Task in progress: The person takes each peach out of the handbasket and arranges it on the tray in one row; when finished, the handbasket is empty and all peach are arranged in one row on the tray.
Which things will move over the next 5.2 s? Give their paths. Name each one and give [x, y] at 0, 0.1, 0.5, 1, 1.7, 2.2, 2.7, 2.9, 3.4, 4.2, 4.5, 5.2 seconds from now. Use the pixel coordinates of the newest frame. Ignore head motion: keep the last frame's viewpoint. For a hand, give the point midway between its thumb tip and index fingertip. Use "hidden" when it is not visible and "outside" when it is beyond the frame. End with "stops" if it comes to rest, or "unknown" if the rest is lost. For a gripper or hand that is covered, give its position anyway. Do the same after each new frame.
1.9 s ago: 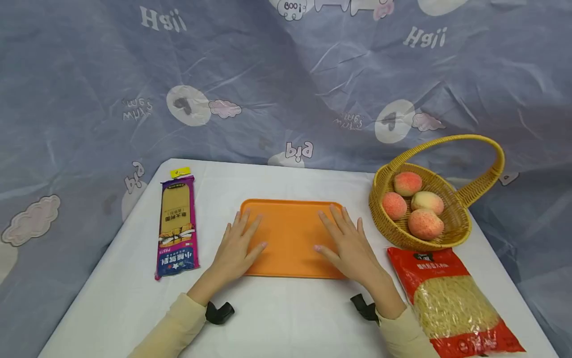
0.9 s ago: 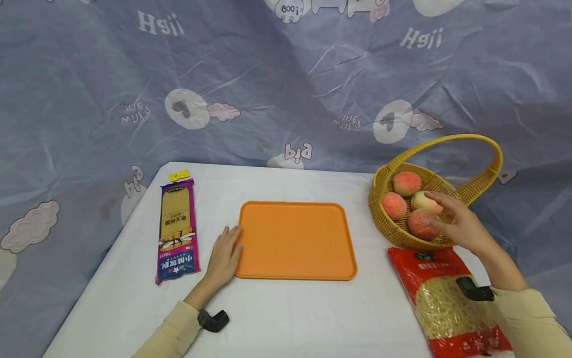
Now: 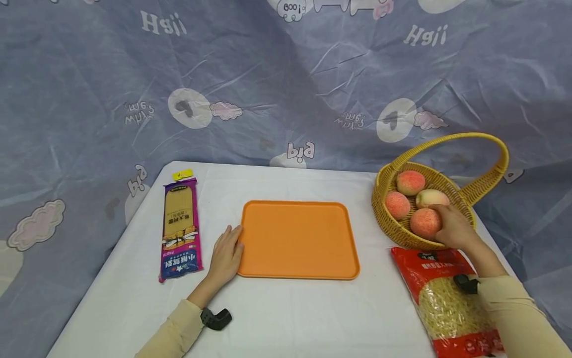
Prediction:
pink peach: [426, 224] [426, 223] [433, 211] [385, 194] [273, 213] [254, 224] stops
right hand: [438, 221] [437, 222] [442, 212] [391, 191] [280, 214] [261, 224] [262, 224] [266, 223] [326, 209] [408, 189] [405, 197] [414, 194]

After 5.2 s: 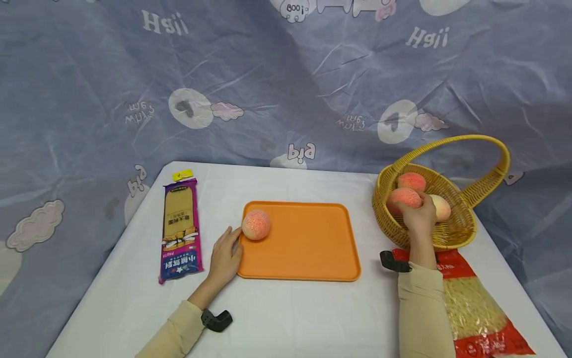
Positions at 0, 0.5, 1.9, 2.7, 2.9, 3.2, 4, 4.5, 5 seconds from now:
pink peach: [404, 202] [400, 198] [286, 226] stops
right hand: [415, 196] [409, 191] [291, 221] [291, 222] [302, 229] [346, 272] [465, 186] [448, 193] [440, 200]

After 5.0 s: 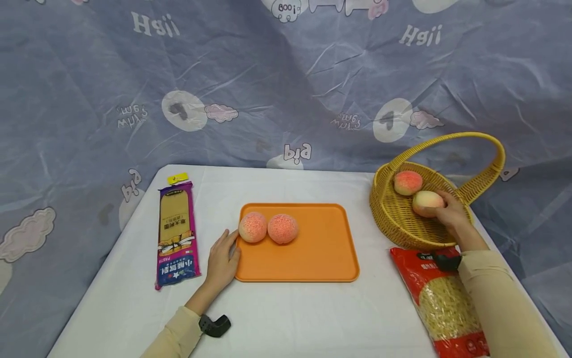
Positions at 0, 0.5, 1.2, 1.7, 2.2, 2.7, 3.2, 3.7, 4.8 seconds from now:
pale yellow and pink peach: [429, 204] [435, 198] [390, 202] [336, 218] [316, 227] [311, 228] stops
right hand: [438, 198] [443, 194] [394, 198] [339, 216] [319, 227] [315, 228] [321, 224] [388, 188] [423, 167]

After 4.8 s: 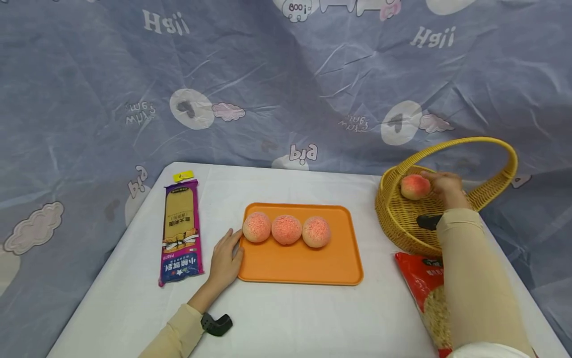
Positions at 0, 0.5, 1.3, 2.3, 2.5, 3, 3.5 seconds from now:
reddish pink peach: [415, 187] [414, 186] [435, 177] [360, 227] [352, 230] [344, 233] hidden
right hand: [431, 172] [422, 183] [442, 173] [367, 224] [358, 227] [350, 230] unknown

